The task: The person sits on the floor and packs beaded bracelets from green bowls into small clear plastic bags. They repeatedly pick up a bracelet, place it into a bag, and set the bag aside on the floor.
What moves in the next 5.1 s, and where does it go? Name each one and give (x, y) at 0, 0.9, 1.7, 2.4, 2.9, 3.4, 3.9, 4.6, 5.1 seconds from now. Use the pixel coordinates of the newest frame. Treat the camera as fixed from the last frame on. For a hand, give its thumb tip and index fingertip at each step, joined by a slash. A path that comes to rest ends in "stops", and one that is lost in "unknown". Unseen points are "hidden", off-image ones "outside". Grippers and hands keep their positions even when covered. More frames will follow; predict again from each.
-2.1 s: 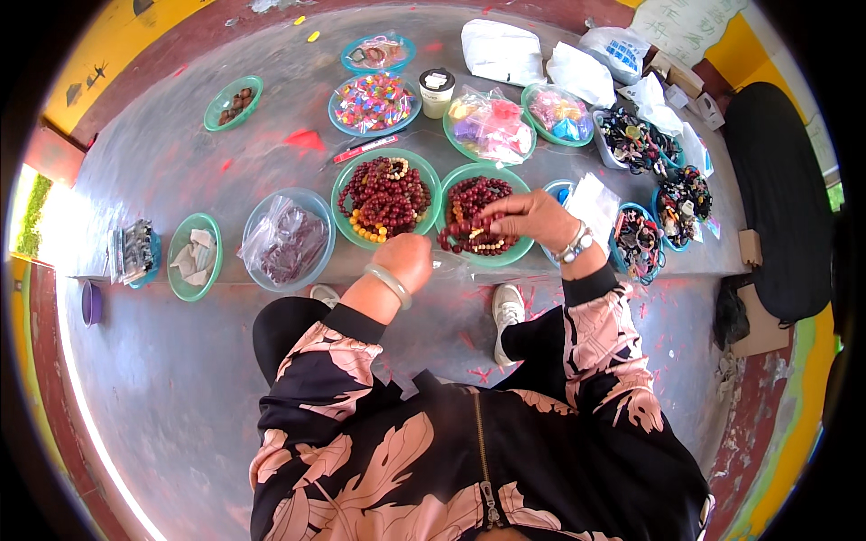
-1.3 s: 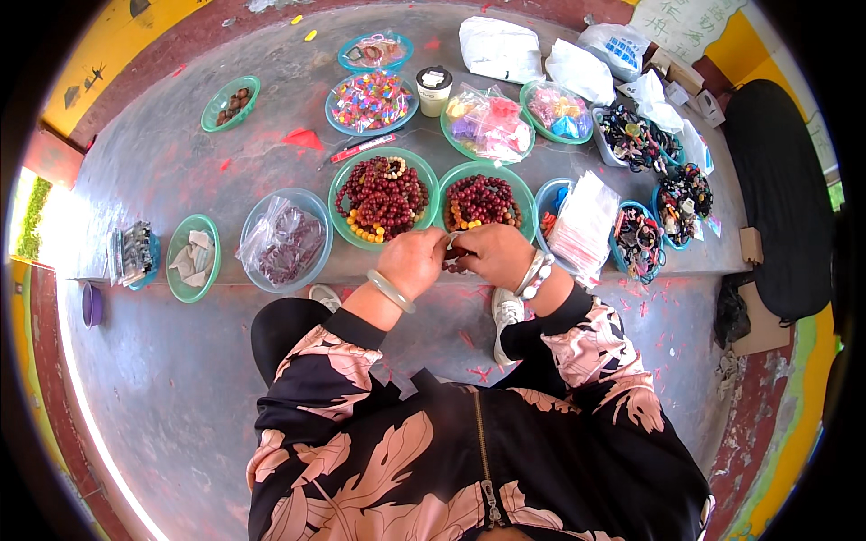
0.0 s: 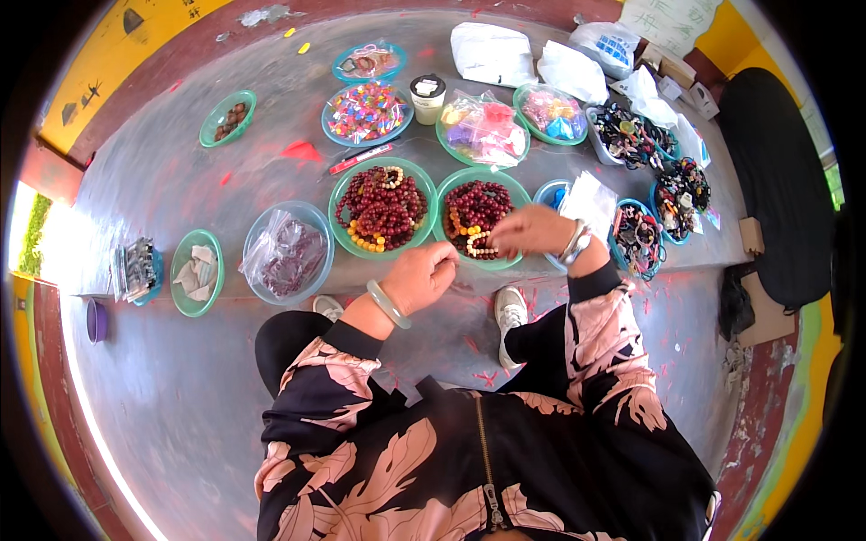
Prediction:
clear zip bag with dark red beads: hidden (469, 298) (458, 277) (449, 260) (445, 261) (438, 249) (465, 229) (475, 225) (487, 219)
bunch of dark red bead bracelets: hidden (471, 195) (517, 171) (456, 259) (452, 259) (449, 254) hidden hidden hidden
left hand: (451, 265)/(453, 262) (457, 285)/(458, 281) (445, 260)/(445, 257) (439, 250)/(440, 247) (431, 244)/(434, 241) (422, 222)/(432, 223) (448, 242)/(456, 217) (459, 250)/(463, 248) (428, 217)/(451, 225)
right hand: (500, 239)/(499, 247) (473, 211)/(466, 190) (529, 153)/(512, 154) (460, 263)/(462, 252) (457, 259)/(446, 243) (464, 273)/(448, 227) (487, 193)/(469, 202) (505, 180)/(477, 185) (527, 171)/(502, 174)

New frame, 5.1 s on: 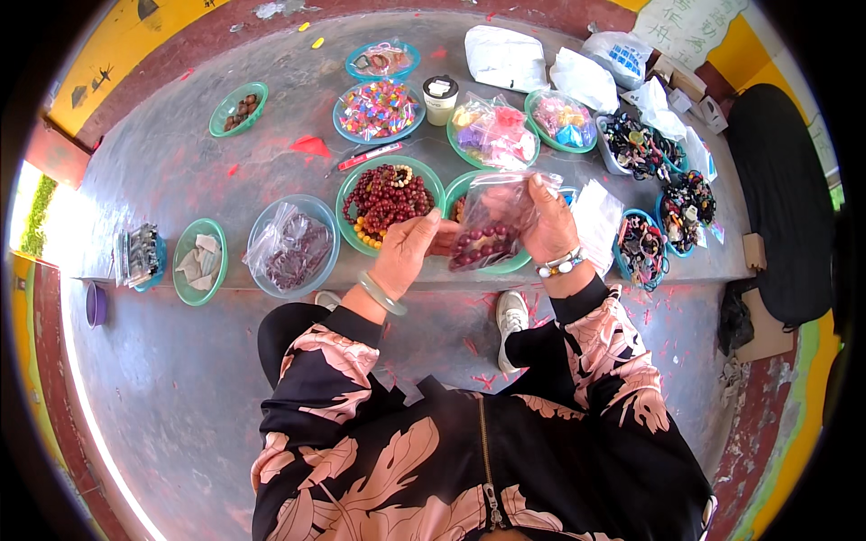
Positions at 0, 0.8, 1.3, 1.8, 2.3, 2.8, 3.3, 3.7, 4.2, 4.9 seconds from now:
clear zip bag with dark red beads: (495, 222) (462, 228) (305, 237) (298, 241) stops
left hand: (436, 217)/(459, 226) (447, 242)/(447, 237) (299, 230)/(302, 225) (294, 240)/(287, 243) (326, 239)/(306, 227) (330, 226)/(306, 213) (423, 239)/(400, 259) (416, 242)/(401, 248) (434, 247)/(421, 250) (443, 255)/(430, 256)
right hand: (537, 176)/(511, 178) (557, 165)/(537, 169) (523, 172)/(505, 182) (511, 181)/(495, 194) (498, 192)/(484, 207) (528, 205)/(516, 217) (633, 191)/(625, 201) (607, 230)/(606, 229) (586, 242)/(586, 244) (581, 236)/(585, 239)

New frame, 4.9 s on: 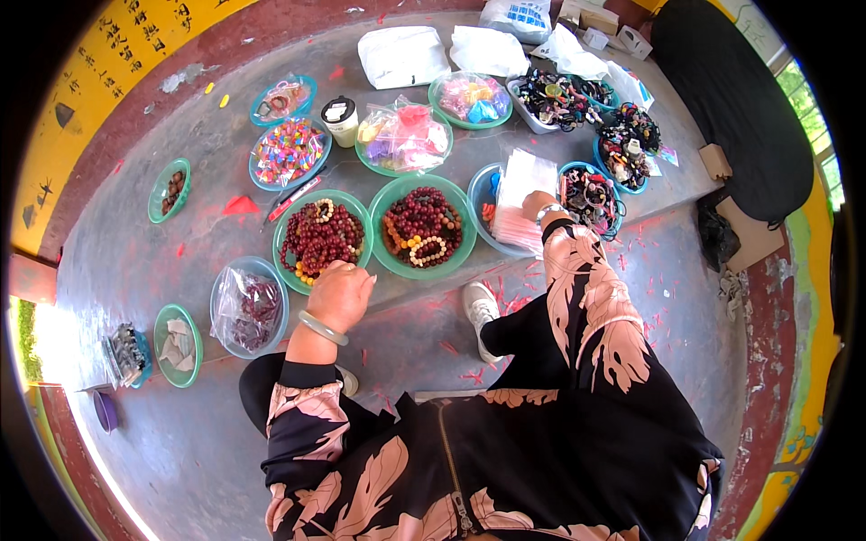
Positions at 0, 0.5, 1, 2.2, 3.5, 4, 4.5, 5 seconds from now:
empty clear zip bag: hidden (530, 186) (526, 181) (400, 259) (366, 256) (367, 251) (369, 255) (368, 262)
left hand: (374, 278)/(363, 283) (371, 280)/(363, 284) (372, 284)/(361, 289) (367, 277)/(370, 288) (361, 260)/(376, 260) (361, 262)/(376, 264) (366, 266)/(378, 263) (362, 268)/(367, 262)
right hand: (527, 207)/(532, 208) (530, 199)/(534, 202) (533, 165)/(533, 159) (412, 262)/(412, 267) (377, 275)/(396, 271) (377, 280)/(390, 274) (379, 277)/(390, 269) (388, 263)/(394, 256)

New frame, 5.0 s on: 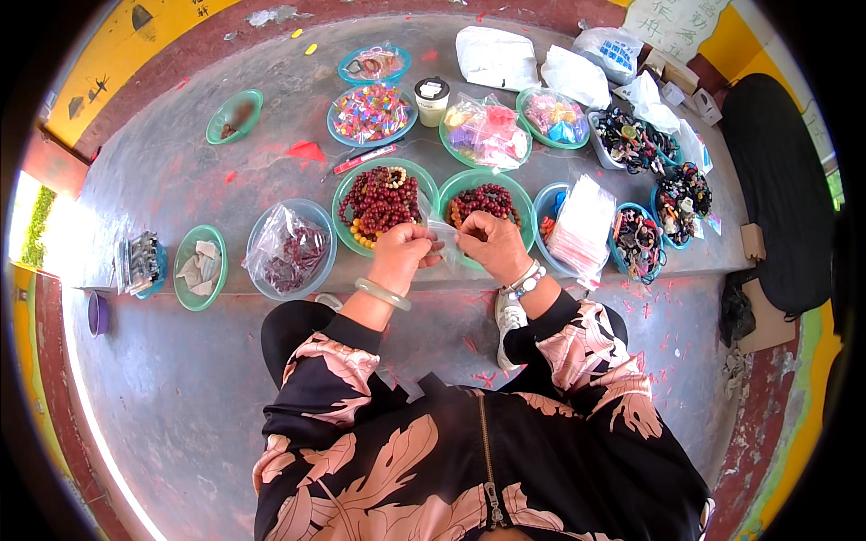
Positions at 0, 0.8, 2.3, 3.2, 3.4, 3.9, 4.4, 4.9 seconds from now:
empty clear zip bag: (437, 235) (443, 228) (449, 219) (463, 226) (468, 226) (471, 237) (471, 242) (456, 237)
left hand: (430, 239)/(435, 235) (418, 237)/(411, 232) (455, 263)/(452, 258) (469, 273)/(469, 267) (470, 270)/(470, 268) (479, 290)/(478, 286) (413, 209)/(413, 195) (395, 201)/(400, 206)
right hand: (458, 241)/(464, 237) (473, 238)/(472, 231) (450, 238)/(437, 213) (455, 215)/(436, 193) (446, 232)/(435, 205) (447, 224)/(445, 195) (478, 213)/(433, 208) (469, 230)/(432, 211)

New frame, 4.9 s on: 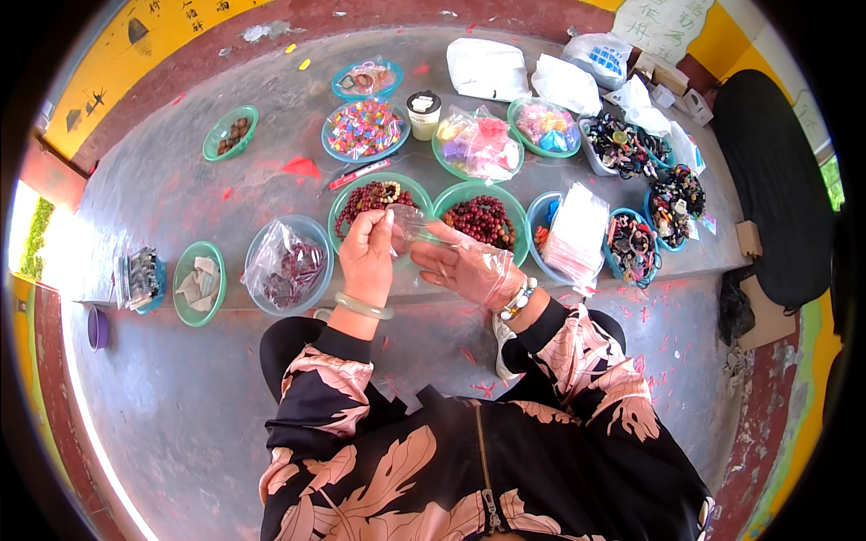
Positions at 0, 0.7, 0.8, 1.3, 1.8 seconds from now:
empty clear zip bag: (449, 250) (415, 237) (419, 234) stops
left hand: (389, 216)/(393, 221) (360, 216)/(356, 214) (371, 216)/(355, 207) (443, 264)/(431, 255) (415, 247)/(417, 237)
right hand: (461, 243)/(425, 226) (473, 269)/(445, 219) (469, 273)/(446, 216) (441, 287)/(425, 224) (435, 286)/(433, 227)

